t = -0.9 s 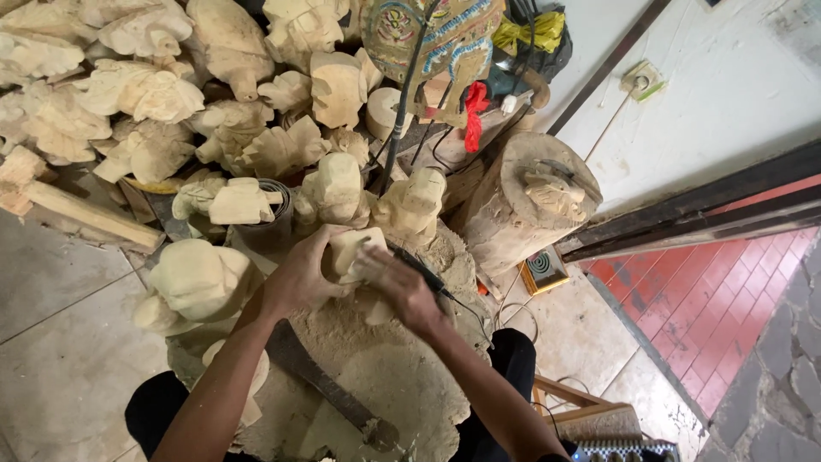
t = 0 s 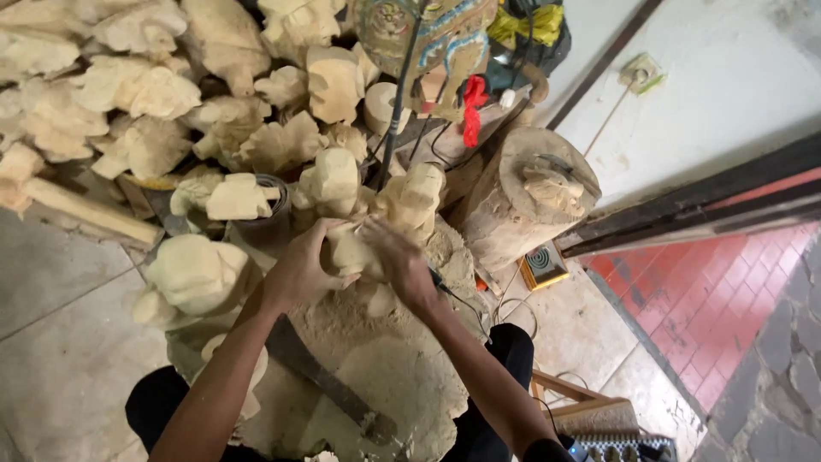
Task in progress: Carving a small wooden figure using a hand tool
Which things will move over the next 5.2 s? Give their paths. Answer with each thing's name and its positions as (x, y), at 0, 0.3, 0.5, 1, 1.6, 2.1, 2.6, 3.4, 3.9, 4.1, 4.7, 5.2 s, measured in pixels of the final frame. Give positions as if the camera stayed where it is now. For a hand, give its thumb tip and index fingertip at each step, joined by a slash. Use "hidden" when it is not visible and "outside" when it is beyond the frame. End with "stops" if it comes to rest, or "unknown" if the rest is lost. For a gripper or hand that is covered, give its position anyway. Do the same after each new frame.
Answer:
small piece of sandpaper: (363, 231) (369, 231) (373, 231) (368, 232) (362, 233) (365, 232) (361, 231) (358, 237) (353, 250) (354, 241) hidden hidden
right hand: (371, 248)/(358, 233) (358, 288)/(349, 263) (378, 252)/(372, 246) (359, 291)/(351, 273) (372, 256)/(357, 249) (356, 275)/(341, 268) (368, 247)/(358, 244) (366, 251)/(359, 243) (364, 261)/(354, 250) (360, 259)/(346, 251) (379, 248)/(365, 238) (381, 249)/(373, 249)

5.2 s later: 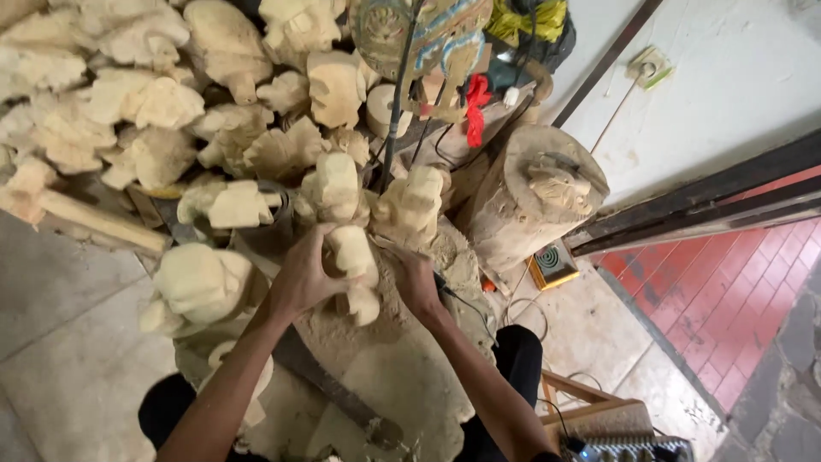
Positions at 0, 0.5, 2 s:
right hand: (383, 253)/(375, 252) (367, 259)/(363, 246) (389, 238)/(380, 225)

